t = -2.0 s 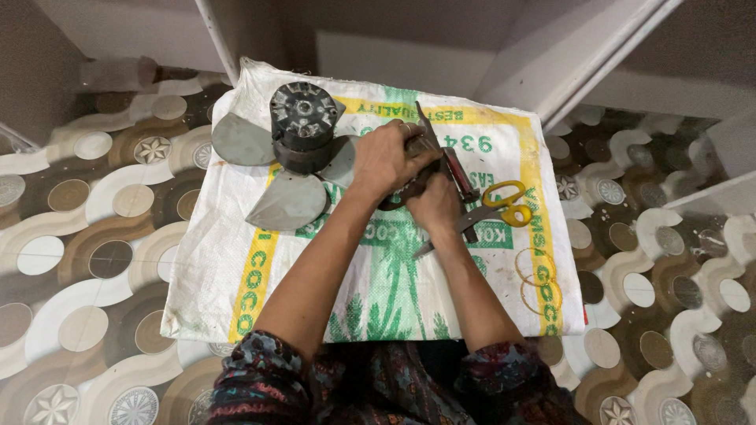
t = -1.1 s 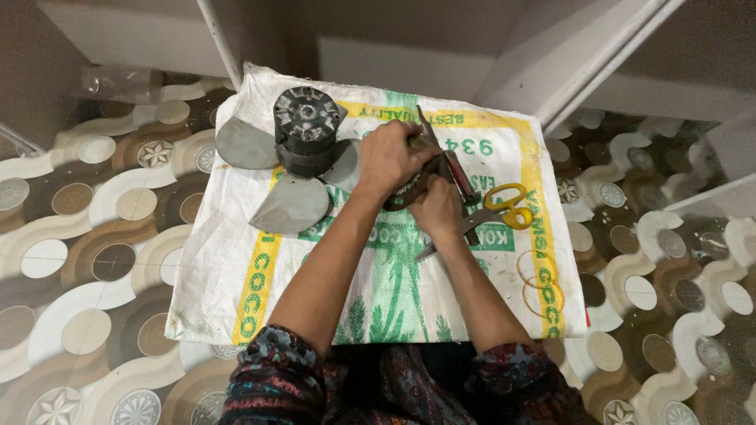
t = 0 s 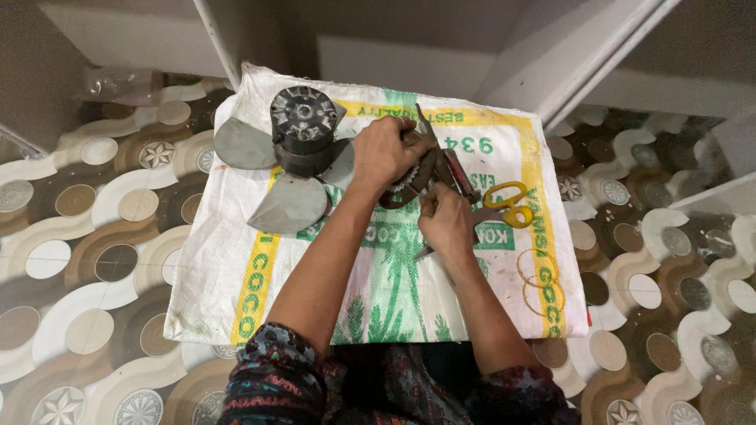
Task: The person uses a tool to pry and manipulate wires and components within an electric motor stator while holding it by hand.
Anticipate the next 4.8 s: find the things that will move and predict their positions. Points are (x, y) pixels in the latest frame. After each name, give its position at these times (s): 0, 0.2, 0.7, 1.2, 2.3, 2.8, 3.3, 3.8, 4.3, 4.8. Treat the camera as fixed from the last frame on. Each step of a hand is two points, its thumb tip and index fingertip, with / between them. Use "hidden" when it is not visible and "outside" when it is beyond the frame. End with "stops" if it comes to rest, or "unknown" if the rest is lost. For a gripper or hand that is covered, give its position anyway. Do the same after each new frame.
right hand: (429, 203)/(428, 203) (425, 201)/(426, 202) (413, 200)/(415, 192) (415, 200)/(416, 194) (427, 211)/(424, 209) (424, 204)/(425, 208) (416, 203)/(418, 203) (420, 199)/(419, 194) (412, 209)/(408, 200) (418, 199)/(409, 193)

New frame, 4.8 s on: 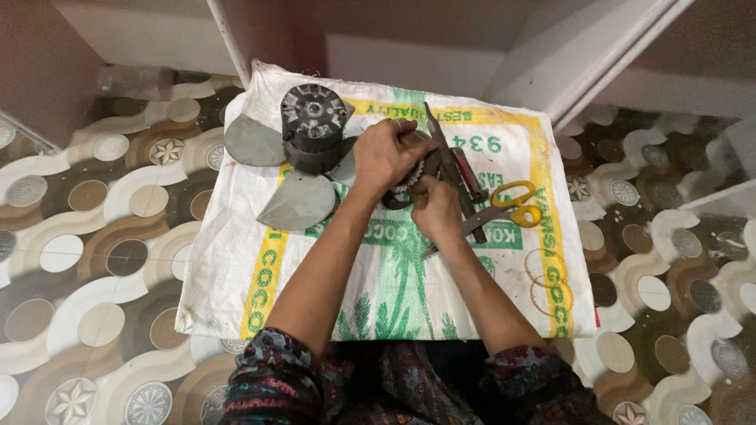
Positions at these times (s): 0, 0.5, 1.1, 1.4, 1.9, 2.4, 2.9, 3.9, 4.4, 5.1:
left hand: (435, 147)/(412, 126) (432, 146)/(410, 128) (429, 145)/(408, 126) (431, 144)/(410, 123) (430, 144)/(407, 127) (429, 145)/(408, 128) (431, 150)/(411, 130) (423, 143)/(402, 126) (424, 151)/(396, 108) (430, 139)/(412, 133)

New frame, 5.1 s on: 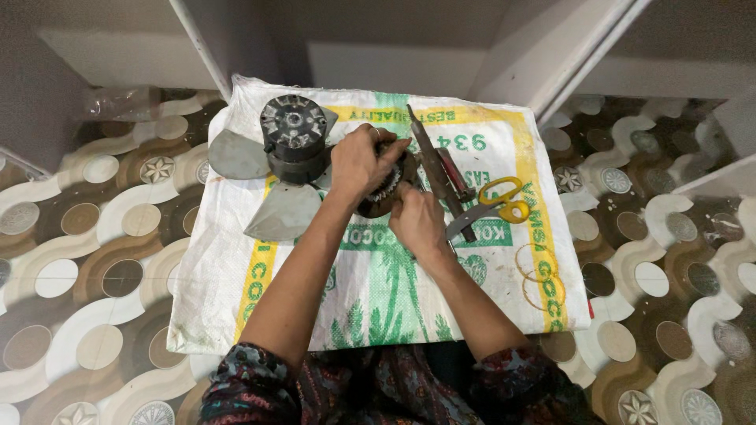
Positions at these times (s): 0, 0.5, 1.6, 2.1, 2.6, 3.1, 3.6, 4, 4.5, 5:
right hand: (400, 205)/(400, 199) (396, 205)/(394, 199) (398, 211)/(397, 209) (397, 213)/(394, 201) (392, 207)/(394, 205) (398, 203)/(388, 200) (390, 211)/(396, 207) (395, 209)/(391, 199) (399, 216)/(397, 213) (397, 216)/(394, 219)

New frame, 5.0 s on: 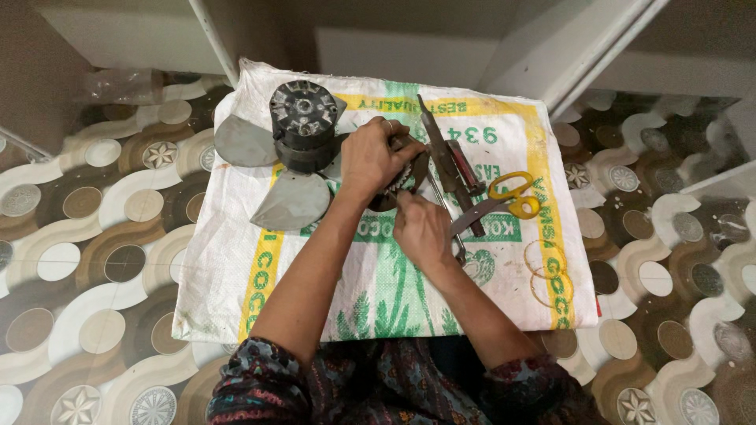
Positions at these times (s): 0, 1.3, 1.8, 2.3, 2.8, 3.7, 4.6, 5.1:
round metal motor stator: (396, 175) (407, 167) (406, 170) (401, 170) (403, 171) (400, 168) (397, 163) (403, 161)
left hand: (423, 147)/(403, 132) (425, 156)/(415, 123) (435, 152)/(412, 127) (427, 142)/(402, 129) (433, 141)/(404, 127) (404, 130)/(392, 118) (393, 135)/(387, 120) (401, 130)/(392, 119)
right hand: (408, 209)/(405, 211) (426, 185)/(426, 180) (425, 187)/(426, 183) (429, 194)/(429, 191) (426, 194)/(424, 185) (420, 182)/(432, 156) (368, 191)/(409, 145) (378, 187)/(415, 141)

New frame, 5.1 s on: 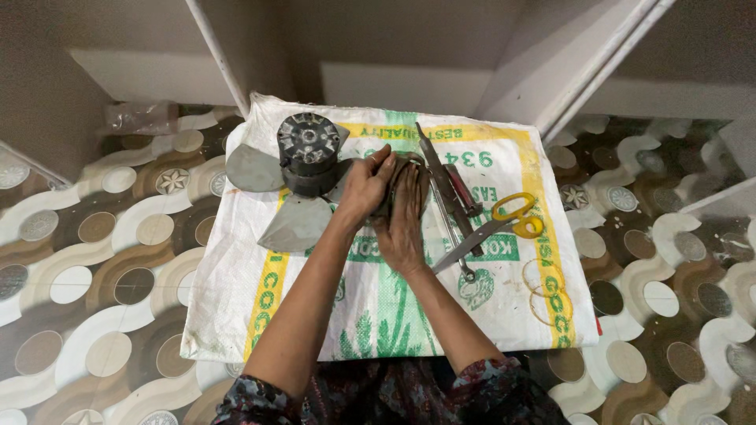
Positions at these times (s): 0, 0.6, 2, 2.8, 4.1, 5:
left hand: (393, 158)/(386, 147) (412, 176)/(383, 145) (401, 149)/(389, 148) (401, 148)/(392, 149) (421, 154)/(390, 139) (398, 196)/(395, 140)
right hand: (372, 213)/(406, 168) (412, 222)/(403, 181) (400, 169)/(412, 141) (385, 181)/(409, 143) (392, 217)/(402, 225) (438, 168)/(430, 157)

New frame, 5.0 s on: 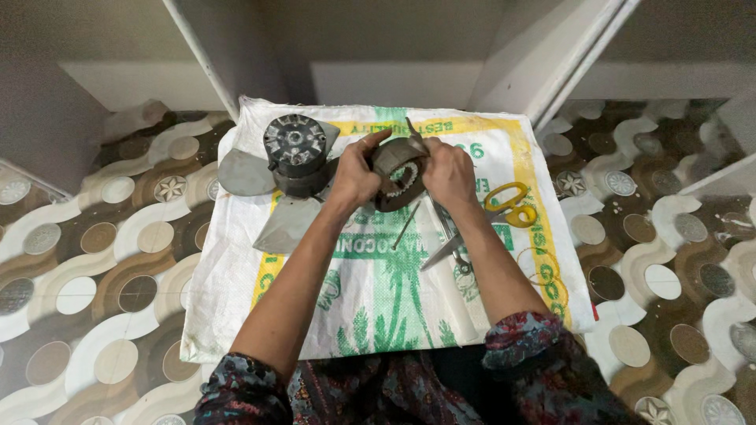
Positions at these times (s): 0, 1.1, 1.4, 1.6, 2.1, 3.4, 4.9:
round metal motor stator: (398, 174) (391, 175) (392, 174) (392, 177) (380, 168) (379, 184) (366, 177)
left hand: (394, 189)/(389, 135) (379, 197)/(364, 149) (379, 210)/(368, 165) (381, 212)/(369, 165) (366, 193)/(348, 163) (360, 198)/(345, 177) (341, 189)/(339, 187)
right hand: (433, 160)/(424, 150) (430, 168)/(418, 145) (428, 174)/(418, 145) (432, 178)/(428, 160) (400, 219)/(407, 192) (437, 195)/(419, 174) (420, 209)/(417, 193)

